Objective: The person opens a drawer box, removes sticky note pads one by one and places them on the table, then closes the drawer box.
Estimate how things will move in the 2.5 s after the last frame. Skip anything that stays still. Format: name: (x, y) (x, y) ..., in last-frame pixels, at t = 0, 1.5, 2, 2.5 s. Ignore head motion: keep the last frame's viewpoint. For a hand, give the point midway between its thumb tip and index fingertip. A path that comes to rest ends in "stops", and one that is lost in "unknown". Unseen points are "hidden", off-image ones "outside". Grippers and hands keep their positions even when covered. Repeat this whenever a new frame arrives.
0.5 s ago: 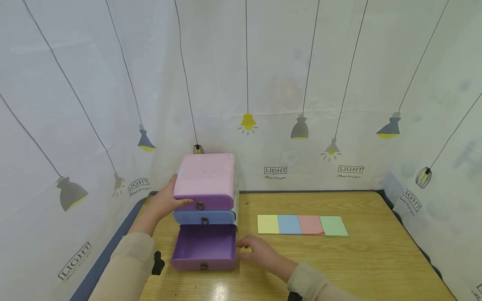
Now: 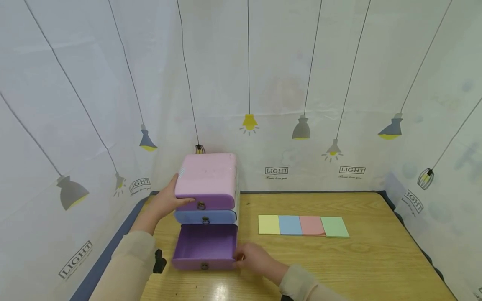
purple plastic drawer: (206, 253) (208, 239) (209, 235) (209, 231)
right hand: (235, 259) (236, 234) (238, 227) (239, 223)

